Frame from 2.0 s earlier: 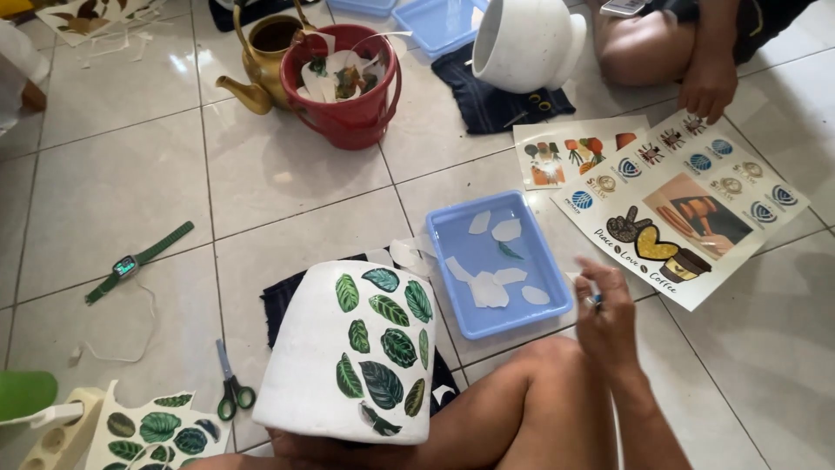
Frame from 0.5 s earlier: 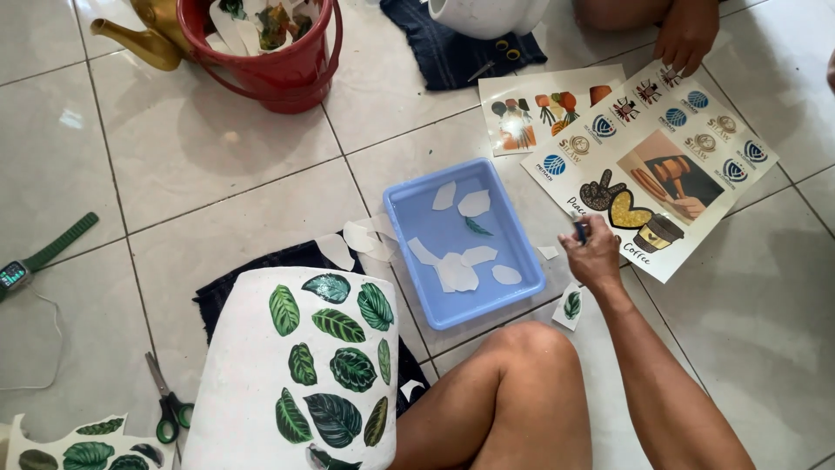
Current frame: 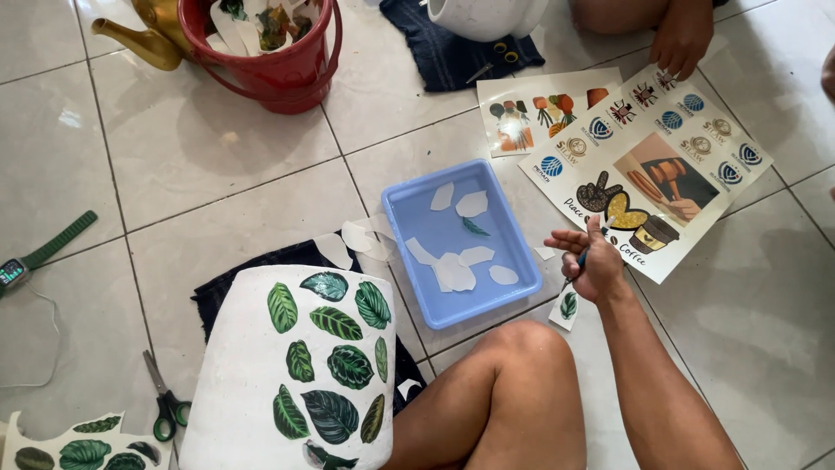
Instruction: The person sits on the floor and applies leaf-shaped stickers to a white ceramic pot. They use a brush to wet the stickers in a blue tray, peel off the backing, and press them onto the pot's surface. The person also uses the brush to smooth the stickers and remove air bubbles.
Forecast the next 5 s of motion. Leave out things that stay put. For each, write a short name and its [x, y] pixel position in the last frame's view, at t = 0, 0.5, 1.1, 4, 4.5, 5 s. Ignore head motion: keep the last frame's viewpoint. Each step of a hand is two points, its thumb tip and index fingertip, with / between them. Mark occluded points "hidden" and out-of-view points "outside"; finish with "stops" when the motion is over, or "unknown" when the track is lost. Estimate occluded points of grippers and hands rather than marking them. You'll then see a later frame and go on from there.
blue-handled brush tool: [581, 262] [540, 360] outside [523, 207] [521, 218] [522, 194]
right hand: [601, 215]/[557, 233] [555, 309]/[478, 284] [471, 450]/[391, 398] [527, 186]/[533, 210] [530, 195]/[537, 216] [544, 161]/[546, 184]

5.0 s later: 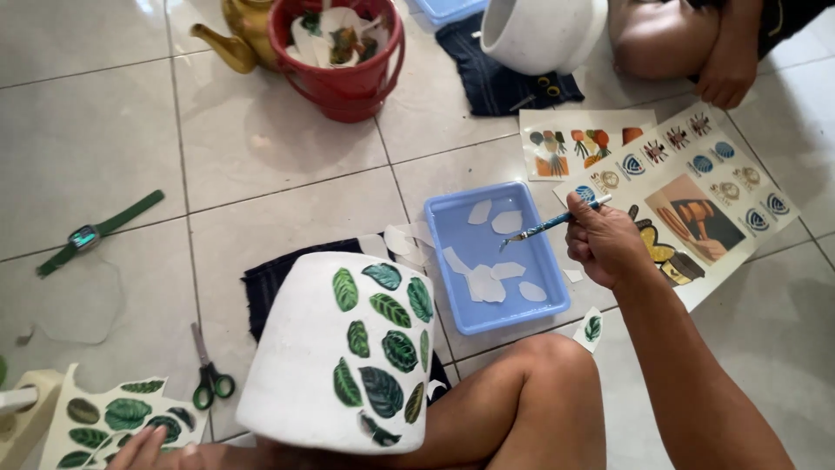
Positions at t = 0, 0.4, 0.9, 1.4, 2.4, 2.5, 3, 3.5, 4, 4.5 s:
blue-handled brush tool: [553, 222] [459, 240] [375, 318] [406, 322] [335, 468] [335, 467] [337, 469] [339, 463] [351, 454] [358, 450]
small green leaf sticker: [504, 244] [424, 271] [351, 345] [301, 354] [278, 389] [281, 387] [281, 391] [288, 388] [289, 382] [291, 379]
left hand: [185, 445]/[160, 433] [325, 382]/[343, 352] [296, 370]/[321, 342] [300, 370]/[275, 337] [221, 423]/[231, 368] [228, 423]/[237, 366] [226, 427]/[240, 371] [233, 427]/[248, 371] stops
right hand: [577, 193]/[577, 215] [490, 188]/[504, 220] [421, 238]/[429, 274] [436, 266]/[445, 292] [340, 404]/[319, 390] [338, 403]/[321, 395] [339, 401]/[327, 397] [334, 406]/[327, 392] [343, 394]/[342, 395] [352, 384]/[329, 367]

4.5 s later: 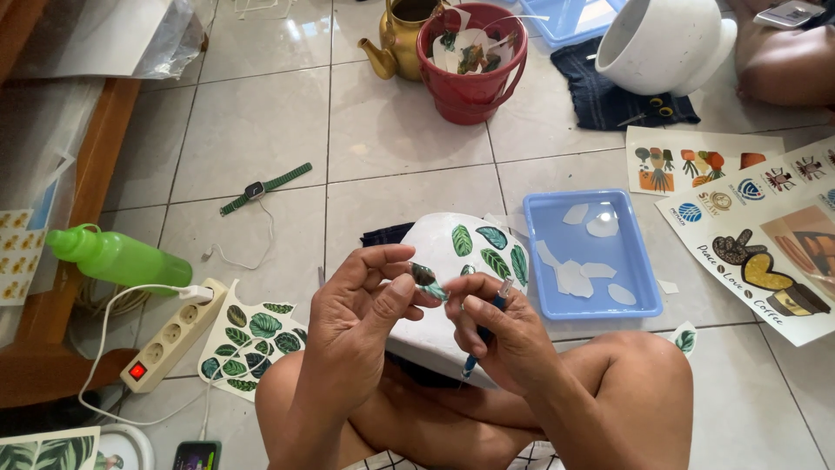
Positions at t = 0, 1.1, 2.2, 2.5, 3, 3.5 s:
blue-handled brush tool: [487, 329] [514, 329] [780, 345] stops
small green leaf sticker: [429, 282] [414, 284] [597, 297] [601, 318] [593, 329] [590, 327]
left hand: [407, 289]/[414, 254] [394, 288]/[400, 255] [572, 267]/[575, 244] [607, 280]/[604, 262] [604, 295]/[602, 280] [592, 296]/[588, 277]
right hand: [471, 300]/[452, 287] [525, 283]/[510, 278] [686, 280]/[666, 266] [603, 283]/[560, 307] [590, 305]/[579, 322] [591, 313]/[587, 318]

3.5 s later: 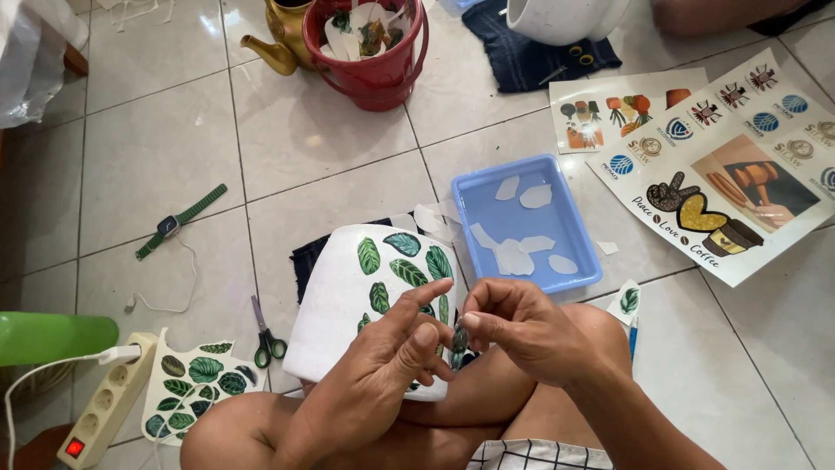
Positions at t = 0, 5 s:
small green leaf sticker: [459, 341] [524, 208]
white backing paper strip: [483, 236] [517, 219]
right hand: [468, 321]/[468, 325] [528, 204]/[552, 198]

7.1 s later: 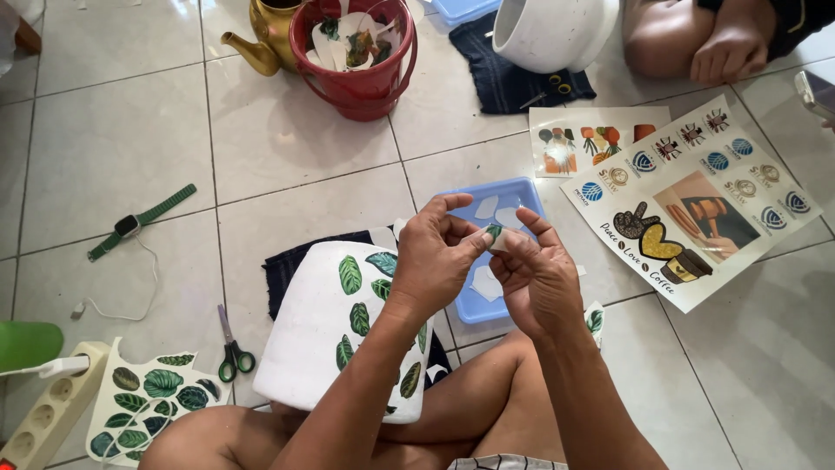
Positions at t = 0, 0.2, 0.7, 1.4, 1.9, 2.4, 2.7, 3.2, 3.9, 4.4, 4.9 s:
small green leaf sticker: [493, 232] [490, 238] [485, 244] [478, 248] [478, 248] [474, 251] [474, 247] [472, 249] [464, 260] [466, 279] [466, 277]
white backing paper strip: [502, 240] [502, 245] [498, 248] [494, 251] [494, 254] [488, 258] [486, 259] [485, 262] [475, 267] [477, 294] [475, 293]
left hand: [485, 238]/[470, 198] [483, 244]/[470, 200] [479, 253]/[466, 208] [471, 259]/[461, 214] [470, 257]/[461, 217] [469, 262]/[459, 220] [465, 257]/[456, 219] [474, 263]/[456, 222] [457, 272]/[452, 222] [463, 291]/[455, 229] [460, 286]/[450, 230]
right hand: [516, 239]/[526, 216] [515, 237]/[522, 215] [506, 244]/[517, 216] [496, 253]/[506, 212] [496, 255]/[504, 213] [498, 242]/[494, 212] [495, 245]/[501, 217] [489, 250]/[501, 222] [503, 239]/[485, 234] [481, 262]/[461, 248] [482, 267]/[480, 244]

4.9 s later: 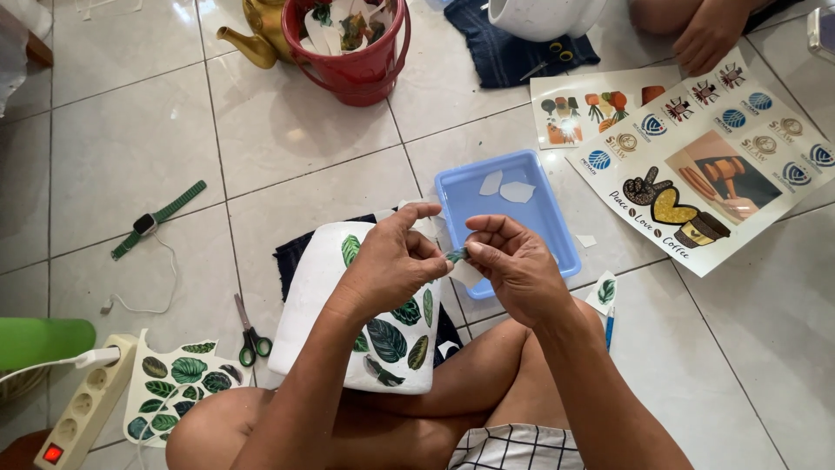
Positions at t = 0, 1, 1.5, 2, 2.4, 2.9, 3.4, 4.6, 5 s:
small green leaf sticker: [457, 256] [468, 246] [475, 242] [479, 241] [484, 242] [497, 242] [510, 239] [579, 219] [566, 215]
white backing paper strip: [466, 272] [461, 263] [468, 260] [471, 258] [474, 260] [488, 263] [491, 268] [486, 212] [486, 212]
left hand: [448, 265]/[437, 210] [455, 273]/[440, 212] [460, 267]/[434, 212] [467, 266]/[426, 217] [471, 264]/[432, 222] [480, 262]/[446, 229] [485, 272]/[455, 236] [479, 209]/[464, 213] [481, 253]/[475, 245]
right hand: [472, 246]/[471, 224] [488, 236]/[493, 215] [501, 232]/[507, 215] [505, 232]/[512, 218] [511, 234]/[519, 218] [525, 232]/[532, 217] [519, 232]/[529, 211] [595, 216]/[606, 198] [578, 212]/[587, 198]

